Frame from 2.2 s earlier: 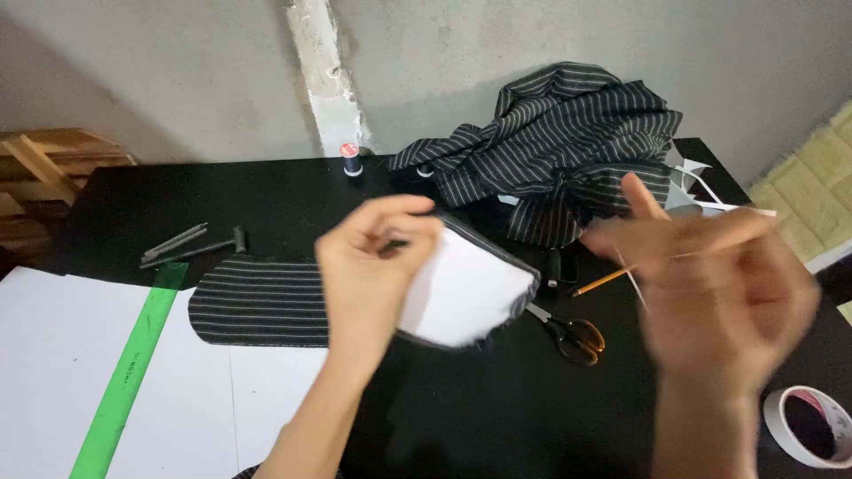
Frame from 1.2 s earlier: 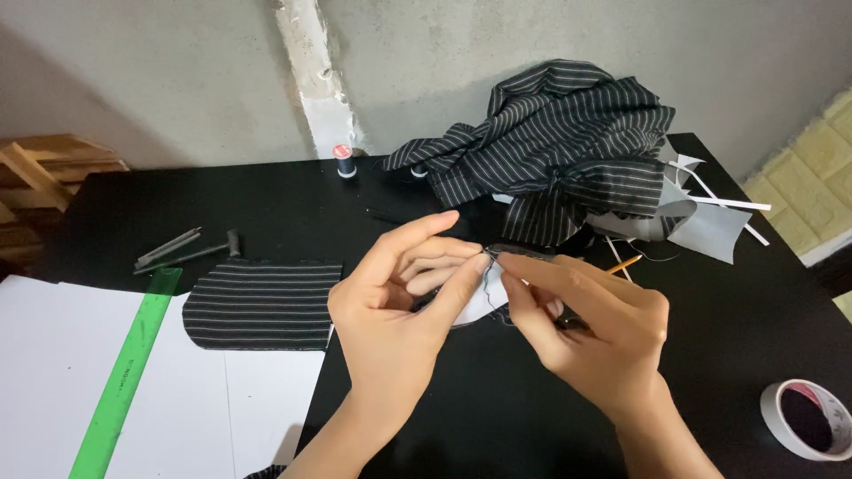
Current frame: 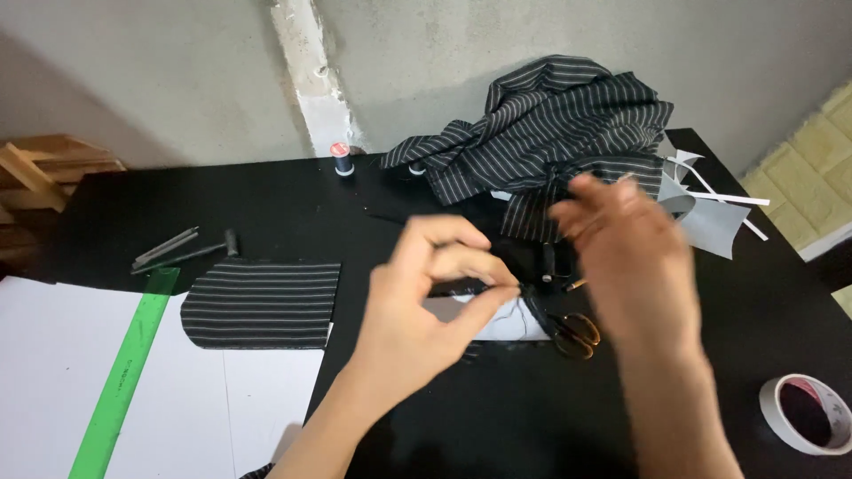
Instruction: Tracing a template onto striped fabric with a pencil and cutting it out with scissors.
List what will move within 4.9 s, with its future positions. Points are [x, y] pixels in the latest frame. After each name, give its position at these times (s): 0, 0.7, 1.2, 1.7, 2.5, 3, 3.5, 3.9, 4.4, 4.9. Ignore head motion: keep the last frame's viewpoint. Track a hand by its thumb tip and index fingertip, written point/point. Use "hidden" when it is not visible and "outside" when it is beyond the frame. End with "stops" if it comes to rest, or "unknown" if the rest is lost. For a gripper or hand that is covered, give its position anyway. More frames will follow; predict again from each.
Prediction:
striped fabric piece with white backing: [495, 317] [484, 305] [492, 305] [517, 324] [494, 360] [498, 368] [499, 369] [520, 399] [398, 261] [482, 281]
left hand: [519, 295]/[477, 248] [458, 253]/[441, 225] [460, 243]/[461, 232] [487, 270]/[484, 261] [490, 274]/[489, 266] [499, 290]/[502, 289] [491, 293]/[497, 288] [502, 289]/[505, 288] [351, 205]/[361, 205] [450, 236]/[439, 213]
right hand: [627, 183]/[580, 182] [547, 301]/[532, 302] [526, 281]/[508, 278] [565, 248]/[552, 241] [518, 275]/[515, 276] [529, 282]/[527, 295] [528, 290]/[518, 296] [526, 279]/[524, 274] [747, 250]/[746, 222] [522, 266]/[521, 256]

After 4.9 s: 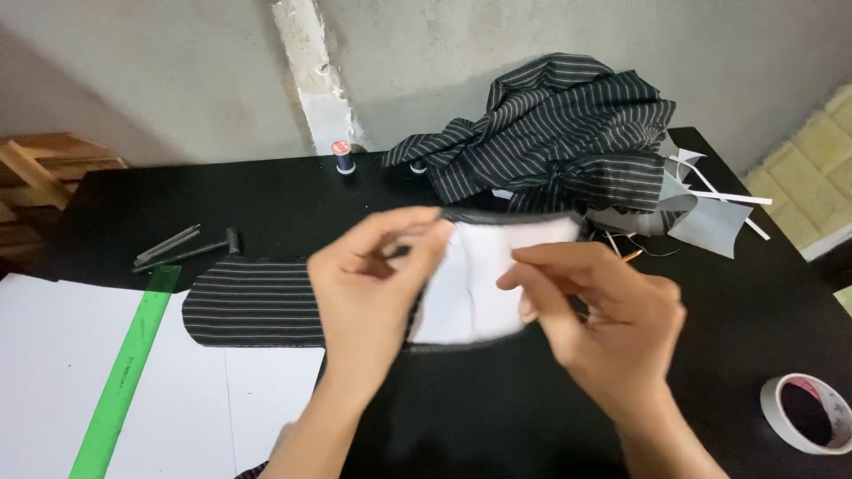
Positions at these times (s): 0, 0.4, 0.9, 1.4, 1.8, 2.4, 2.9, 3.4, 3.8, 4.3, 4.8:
striped fabric piece with white backing: [479, 279] [481, 293] [514, 260] [483, 294] [469, 295] [505, 320] [486, 281] [509, 332] [506, 337] [502, 386] [502, 400]
sewing needle: hidden [493, 261] [493, 252] [494, 244] [489, 243] [667, 180] [803, 132] [647, 207] [508, 273] [513, 289] [588, 283]
left hand: [447, 234]/[437, 210] [477, 260]/[470, 237] [491, 267]/[497, 273] [469, 251]/[483, 250] [484, 262]/[489, 263] [469, 260]/[467, 258] [410, 229]/[415, 231] [487, 268]/[470, 239] [490, 270]/[484, 238] [494, 285]/[494, 255] [509, 304]/[499, 263]
right hand: [520, 264]/[519, 254] [507, 265]/[505, 260] [519, 277]/[508, 290] [512, 278]/[508, 305] [513, 275]/[509, 308] [670, 185]/[666, 201] [796, 149]/[780, 151] [530, 267]/[522, 259] [521, 270]/[511, 268] [544, 265]/[523, 287] [547, 293]/[536, 278]

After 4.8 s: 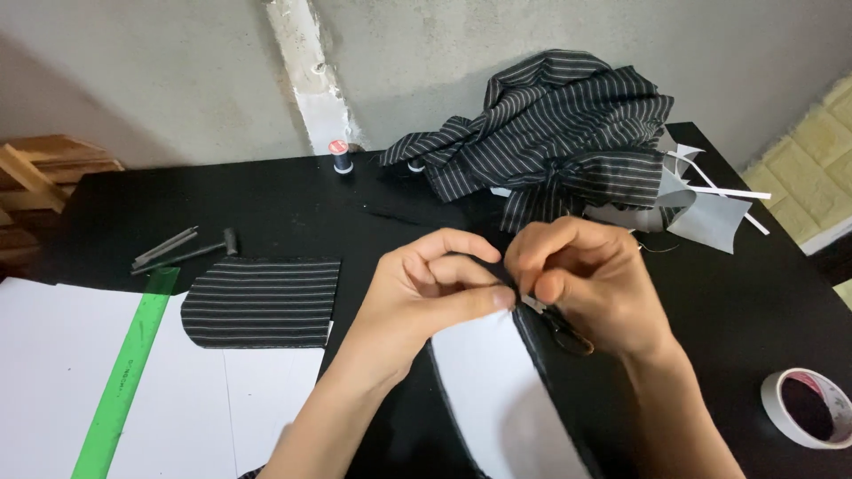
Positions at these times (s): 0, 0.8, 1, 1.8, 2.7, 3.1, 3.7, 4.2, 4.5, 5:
striped fabric piece with white backing: [499, 399] [383, 230] [389, 222] [493, 280] [495, 237] [484, 289] [490, 316] [517, 327] [534, 349] [561, 359]
sewing needle: [584, 280] [743, 264] hidden hidden hidden [472, 239] [481, 247] [490, 253] [495, 257] hidden
left hand: [505, 302]/[495, 261] [335, 187]/[312, 168] [372, 194]/[361, 180] [479, 259]/[478, 246] [452, 274]/[469, 256] [471, 278]/[489, 267] [447, 258]/[440, 251] [449, 250]/[442, 235] [472, 265]/[465, 238] [481, 271]/[480, 245]
right hand: [543, 290]/[532, 275] [790, 236]/[757, 229] [682, 235]/[670, 241] [506, 264]/[511, 264] [499, 275]/[476, 282] [505, 265]/[494, 284] [720, 160]/[747, 146] [548, 227]/[547, 223] [506, 256]/[501, 251] [511, 264]/[503, 266]

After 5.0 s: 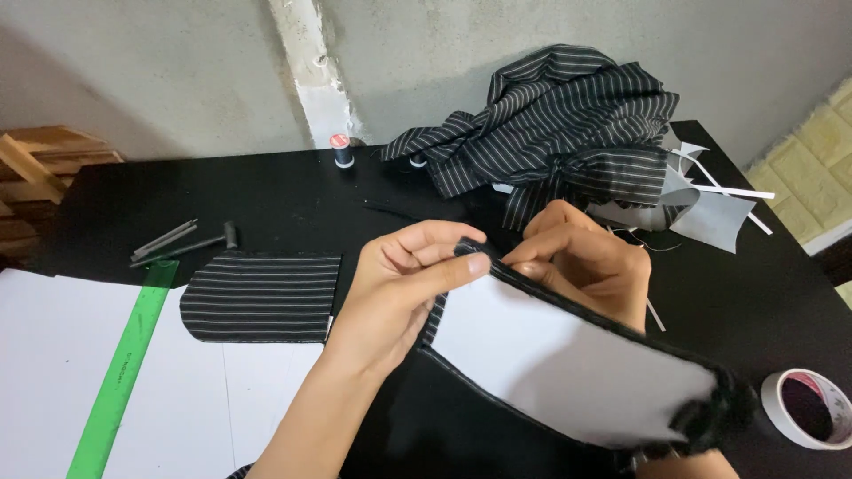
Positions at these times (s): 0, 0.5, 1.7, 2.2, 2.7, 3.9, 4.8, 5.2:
striped fabric piece with white backing: [566, 357] [517, 335] [479, 270] [491, 269] [522, 229] [511, 310] [509, 382] [506, 340]
sewing needle: hidden hidden hidden [495, 243] [499, 237] [618, 244] hidden hidden
left hand: [485, 267]/[484, 241] [466, 250]/[459, 217] [450, 222]/[442, 215] [477, 244]/[467, 226] [490, 261]/[507, 268] [473, 262]/[481, 260] [490, 267]/[500, 271] [478, 256]/[479, 245]
right hand: [517, 260]/[508, 262] [583, 223]/[561, 203] [503, 256]/[497, 241] [511, 256]/[504, 245] [525, 248]/[548, 225] [571, 241]/[561, 234] [507, 267]/[510, 273] [531, 265]/[516, 230]

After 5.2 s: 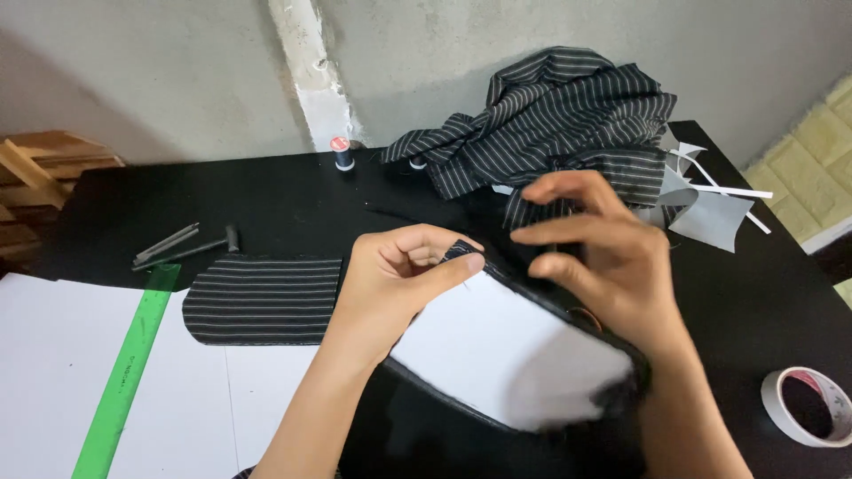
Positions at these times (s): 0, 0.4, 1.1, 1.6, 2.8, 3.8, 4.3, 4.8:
striped fabric piece with white backing: [509, 346] [455, 322] [466, 383] [452, 373] stops
scissors with orange and black handles: [580, 317] [580, 317] [580, 317] [580, 317] [499, 312] [534, 311] [529, 318] [529, 318]
left hand: [481, 263]/[481, 251] [448, 241]/[449, 226] [433, 319]/[436, 324] [423, 330]/[427, 326] [389, 299]/[399, 305] [378, 309]/[386, 314] [447, 366]/[454, 381] [366, 245]/[363, 239]
right hand: [534, 271]/[518, 236] [655, 238]/[660, 271] [414, 338]/[413, 342] [571, 335]/[561, 331] [510, 332]/[520, 305] [539, 328]/[550, 314] [463, 371]/[431, 382] [517, 305]/[506, 313]

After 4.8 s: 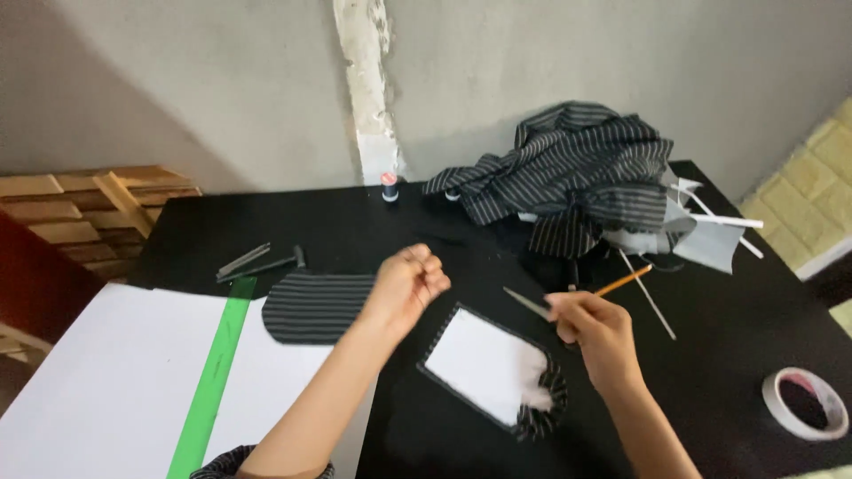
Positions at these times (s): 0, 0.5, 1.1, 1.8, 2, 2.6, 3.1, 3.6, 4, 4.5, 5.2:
black thread spool: [572, 275] [572, 275] [572, 275] [521, 277] [480, 304] [394, 314] [388, 330] [376, 352] [366, 361] [399, 370] [403, 364]
sewing needle: hidden hidden hidden hidden hidden [428, 317] [408, 343] [413, 342] [417, 341] [427, 317] hidden
left hand: [430, 257]/[428, 252] [460, 230]/[460, 224] [567, 249]/[546, 254] [530, 272]/[519, 282] [486, 295]/[479, 308] [396, 320]/[400, 323] [378, 338]/[398, 318] [418, 353]/[413, 351] [402, 344]/[409, 344] [431, 345]/[425, 348] [425, 332]/[431, 333]
right hand: [558, 302]/[549, 309] [672, 248]/[673, 242] [638, 266]/[626, 254] [597, 291]/[620, 246] [584, 295]/[594, 251] [434, 338]/[462, 355] [401, 354]/[444, 386] [418, 365]/[448, 405] [471, 308]/[478, 349] [462, 293]/[451, 283] [508, 302]/[502, 289]

